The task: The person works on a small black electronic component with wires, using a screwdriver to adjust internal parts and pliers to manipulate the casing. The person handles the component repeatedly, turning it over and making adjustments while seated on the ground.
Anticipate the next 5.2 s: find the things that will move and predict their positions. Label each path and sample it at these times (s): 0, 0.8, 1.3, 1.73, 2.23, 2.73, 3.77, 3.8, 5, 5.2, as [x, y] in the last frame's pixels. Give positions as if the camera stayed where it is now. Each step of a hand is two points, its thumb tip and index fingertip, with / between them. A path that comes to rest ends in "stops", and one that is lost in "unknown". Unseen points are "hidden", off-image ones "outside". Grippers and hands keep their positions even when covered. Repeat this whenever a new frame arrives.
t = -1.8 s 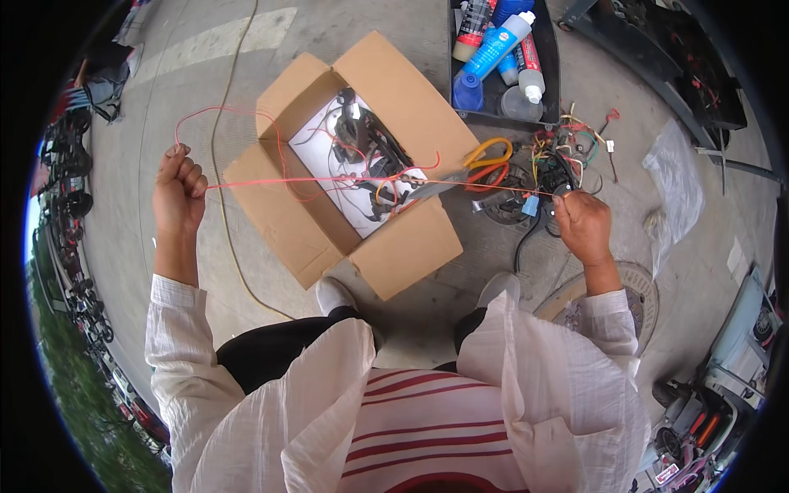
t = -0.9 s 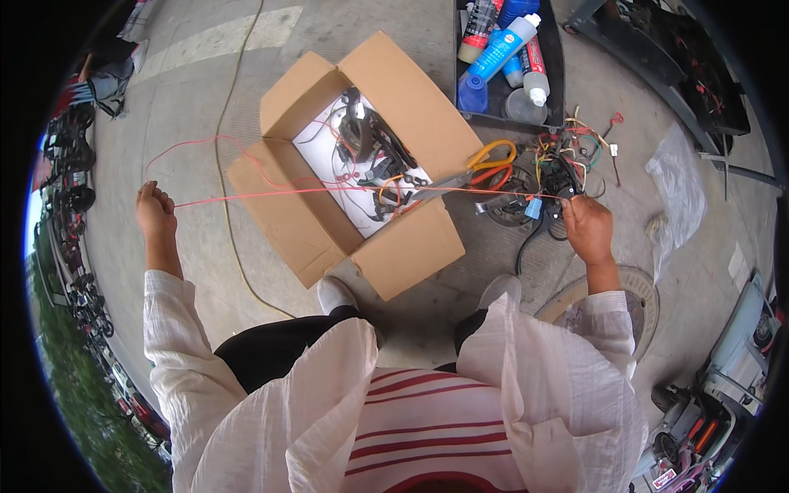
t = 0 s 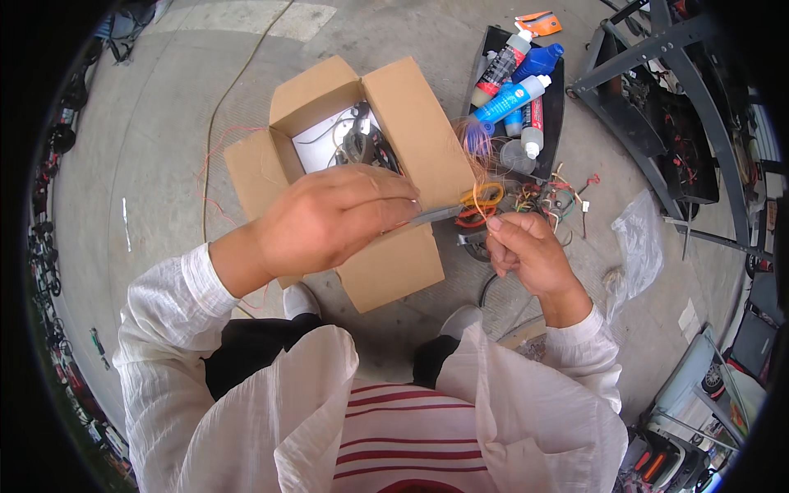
bare copper wire: [478, 197] [504, 203] [549, 220] [531, 229] [483, 226] [508, 213] [487, 219] [486, 219] [477, 201] [479, 201]
left hand: [376, 219]/[412, 209] [369, 183]/[361, 197] [400, 171]/[434, 154] [486, 224]/[490, 229] [461, 235]/[454, 242] [468, 232]/[469, 242] [464, 227]/[465, 208] [464, 229]/[464, 209] [464, 214]/[459, 210] [463, 216]/[458, 211]
right hand: [495, 216]/[498, 254] [569, 210]/[569, 248] [576, 208]/[569, 243] [565, 215]/[560, 253] [475, 240]/[476, 227] [513, 220]/[491, 187] [500, 208]/[483, 192] [501, 208]/[485, 191] [469, 213]/[469, 194] [458, 220]/[464, 195]

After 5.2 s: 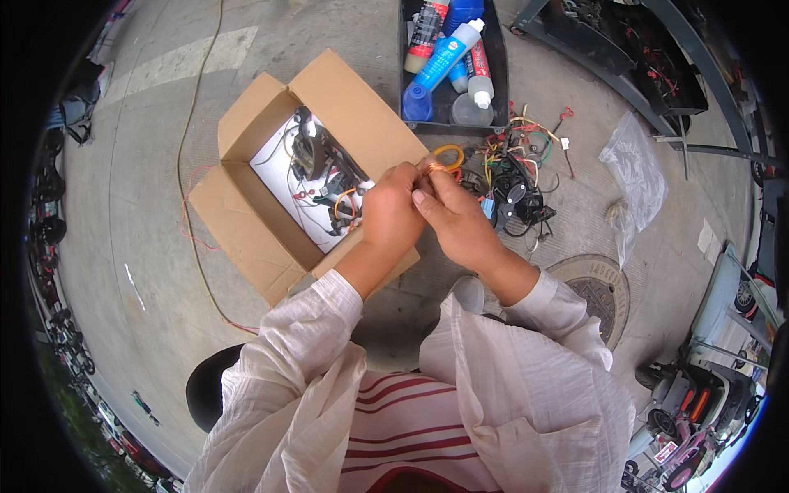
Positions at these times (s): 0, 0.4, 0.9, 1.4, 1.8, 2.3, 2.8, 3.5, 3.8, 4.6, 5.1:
bare copper wire: [436, 168] [447, 171] [447, 174] [376, 149] [419, 165] [420, 170] [406, 216] [420, 248] [401, 231] [379, 277] [333, 243]
left hand: [425, 187]/[418, 183] [434, 186]/[427, 185] [434, 187]/[425, 187] [364, 155]/[361, 163] [408, 167]/[406, 177] [424, 180]/[417, 181] [409, 207]/[392, 225] [395, 245]/[393, 235] [392, 245]/[392, 223] [346, 272]/[352, 264] [318, 247]/[313, 252]
right hand: [416, 194]/[421, 166] [429, 196]/[430, 169] [441, 178]/[428, 172] [425, 240]/[417, 212] [408, 202]/[444, 134] [425, 192]/[428, 174] [420, 214]/[419, 203] [431, 228]/[447, 265] [416, 216]/[431, 249] [374, 248]/[378, 262] [338, 243]/[356, 249]

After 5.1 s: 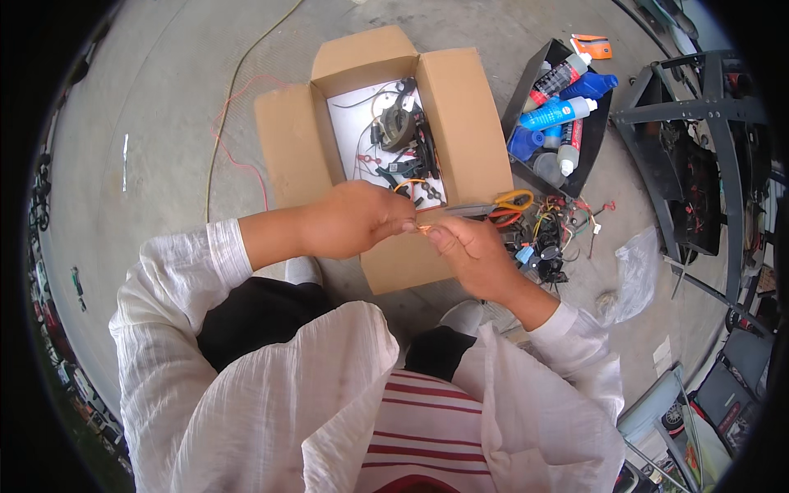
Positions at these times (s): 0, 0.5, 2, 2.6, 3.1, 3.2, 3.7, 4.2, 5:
bare copper wire: [424, 229] [406, 214] [397, 213] [397, 214] [390, 203] [393, 202] [393, 215] [356, 157] hidden
open cardboard box: [383, 150] [383, 150] [383, 150] [383, 150] [383, 150] [383, 150] [383, 150] [383, 150] [411, 154]
left hand: [408, 226]/[395, 227] [389, 224]/[404, 199] [391, 214]/[382, 229] [392, 214]/[380, 233] [380, 218]/[392, 206] [378, 215]/[384, 201] [369, 214]/[371, 207] [352, 161]/[355, 174] [422, 248]/[420, 210]
right hand: [433, 233]/[443, 245] [412, 202]/[417, 237] [397, 217]/[406, 206] [398, 220]/[408, 207] [412, 207]/[416, 225] [416, 208]/[420, 219] [416, 214]/[401, 238] [528, 216]/[510, 217] [534, 253]/[538, 248]

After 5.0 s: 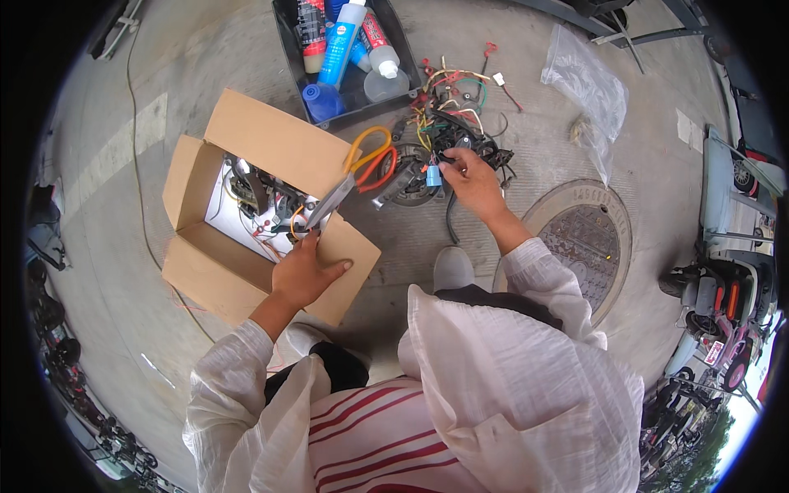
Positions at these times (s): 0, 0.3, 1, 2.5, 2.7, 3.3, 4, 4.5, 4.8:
open cardboard box: [261, 210] [254, 206] [222, 205] stops
black switch housing with cable and blue plug: [462, 142] [462, 142] [462, 142] [457, 149] [461, 130] [492, 117] [404, 155] [256, 230] [243, 226]
yellow wire with red connectors: [423, 129] [422, 128] [417, 188] [363, 172] stops
left hand: [342, 260]/[317, 232] [313, 246]/[303, 243] [383, 227]/[375, 214] [374, 234]/[369, 241] [340, 266]/[336, 265] [244, 315]/[246, 317] [209, 320]/[216, 333] [188, 289]/[223, 229] [193, 247]/[216, 225]
right hand: [443, 165]/[447, 155] [419, 152]/[424, 140] [424, 238]/[414, 238] [477, 144]/[428, 154] [501, 131]/[445, 130] [491, 142]/[458, 121] [421, 150]/[400, 137] [250, 268]/[219, 217] [238, 263]/[177, 245]

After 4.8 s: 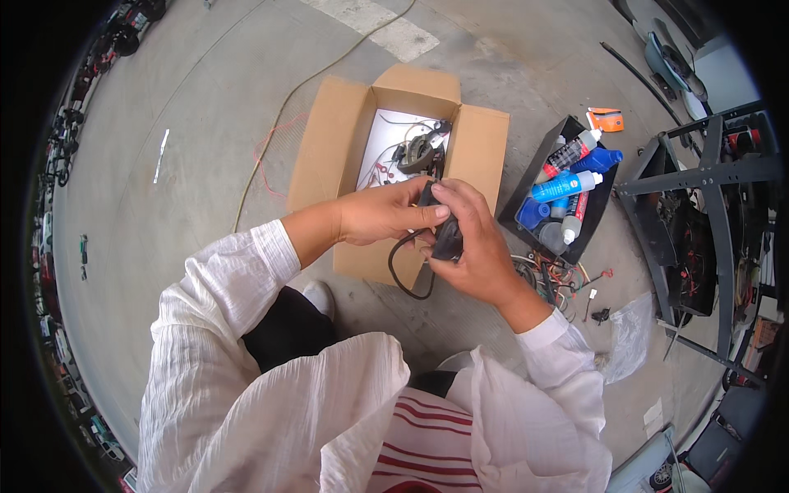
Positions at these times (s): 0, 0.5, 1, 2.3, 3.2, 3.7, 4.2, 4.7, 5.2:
orange-handled scissors: hidden hidden hidden [432, 257] [381, 298] [313, 214] [225, 205] [214, 68] hidden
black switch housing with cable and blue plug: [444, 222] [424, 185] [395, 202] [360, 266] stops
left hand: [446, 208]/[450, 208] [385, 150]/[412, 159] [366, 171]/[392, 173] [357, 234]/[362, 229] [358, 312]/[397, 277] [291, 216]/[292, 230] [236, 225]/[245, 227] [203, 99]/[201, 99] [377, 194]/[385, 184]
right hand: [437, 246]/[442, 191] [418, 218]/[446, 168] [388, 240]/[401, 202] [438, 259]/[439, 246] [413, 296]/[413, 275] [380, 233]/[382, 217] [417, 269]/[417, 261] [443, 283]/[444, 277] [533, 321]/[536, 318]

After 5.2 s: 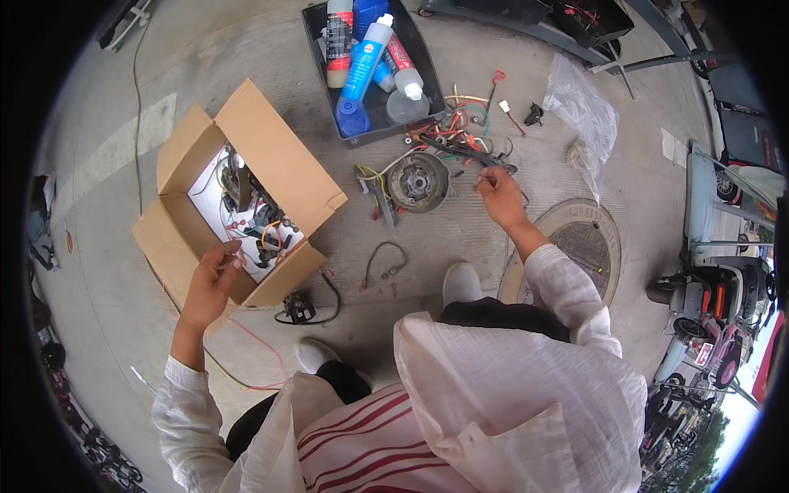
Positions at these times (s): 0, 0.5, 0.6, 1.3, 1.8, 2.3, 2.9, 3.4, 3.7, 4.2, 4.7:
open cardboard box: [238, 207] [239, 203] [242, 203] [213, 162] [209, 184] stops
black switch housing with cable and blue plug: [298, 307] [298, 307] [298, 307] [298, 307] [291, 299] [371, 247] [388, 239] [399, 237] [391, 225] stops
black brake lever: [481, 157] [469, 149] [497, 142] [539, 183] [532, 173] stops
left hand: [233, 262]/[233, 245] [316, 260]/[295, 234] [309, 259]/[290, 236] [254, 209]/[245, 192] [282, 288]/[275, 293] [354, 243]/[358, 231] [325, 216]/[372, 208] [386, 245]/[384, 209] [403, 248]/[377, 203] [385, 243]/[376, 203] [379, 240]/[371, 209]
right hand: [472, 186]/[474, 180] [477, 160]/[474, 144] [497, 157]/[496, 142] [542, 159]/[536, 158] [497, 152]/[497, 138] [402, 264]/[384, 206] [406, 256]/[392, 225] [408, 248]/[398, 215] [416, 236]/[403, 204] [416, 226]/[399, 222] [417, 226]/[406, 231]

